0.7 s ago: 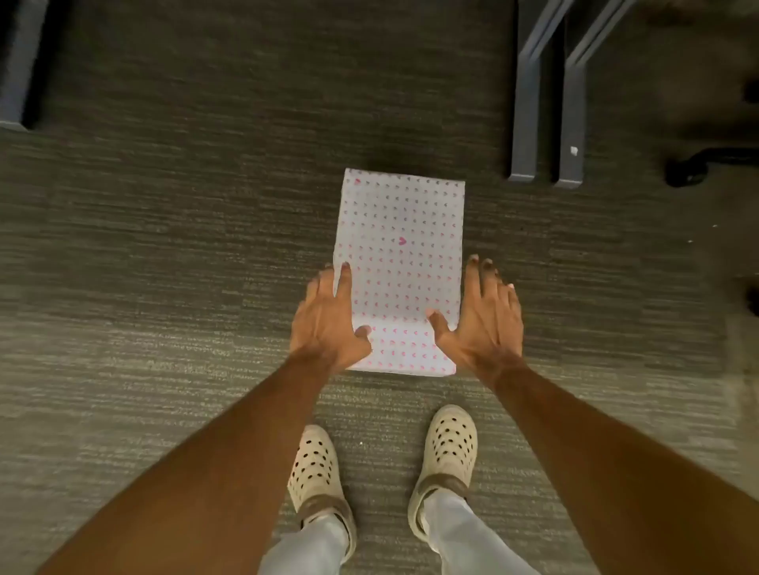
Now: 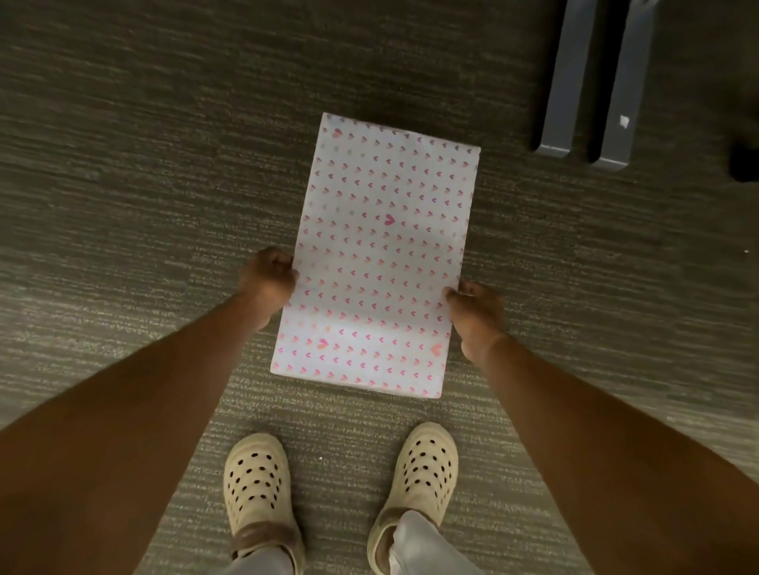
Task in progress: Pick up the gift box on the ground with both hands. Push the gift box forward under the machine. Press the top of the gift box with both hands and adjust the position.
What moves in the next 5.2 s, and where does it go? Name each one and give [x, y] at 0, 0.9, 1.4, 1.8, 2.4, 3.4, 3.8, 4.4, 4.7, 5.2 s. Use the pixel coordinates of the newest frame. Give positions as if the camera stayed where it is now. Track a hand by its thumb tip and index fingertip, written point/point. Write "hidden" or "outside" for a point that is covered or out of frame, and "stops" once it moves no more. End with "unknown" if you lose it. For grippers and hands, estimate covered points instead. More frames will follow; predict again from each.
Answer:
white gift box with pink hearts: [378, 256] [399, 139] [426, 49] [428, 35] [428, 38] [431, 34] [431, 34] [431, 34] [427, 41] [428, 42]
left hand: [292, 269]/[295, 266] [307, 132]/[308, 128] [341, 44]/[345, 35] [349, 19]/[353, 15] [350, 31]/[356, 26] outside outside [400, 22]/outside [366, 21]/[351, 9] [353, 20]/[359, 24]
right hand: [448, 287]/[445, 287] [484, 159]/[479, 163] [502, 48]/[511, 57] [498, 28]/[515, 38] [495, 38]/[513, 44] outside outside [471, 14]/outside [485, 34]/[500, 26] [491, 41]/[496, 46]

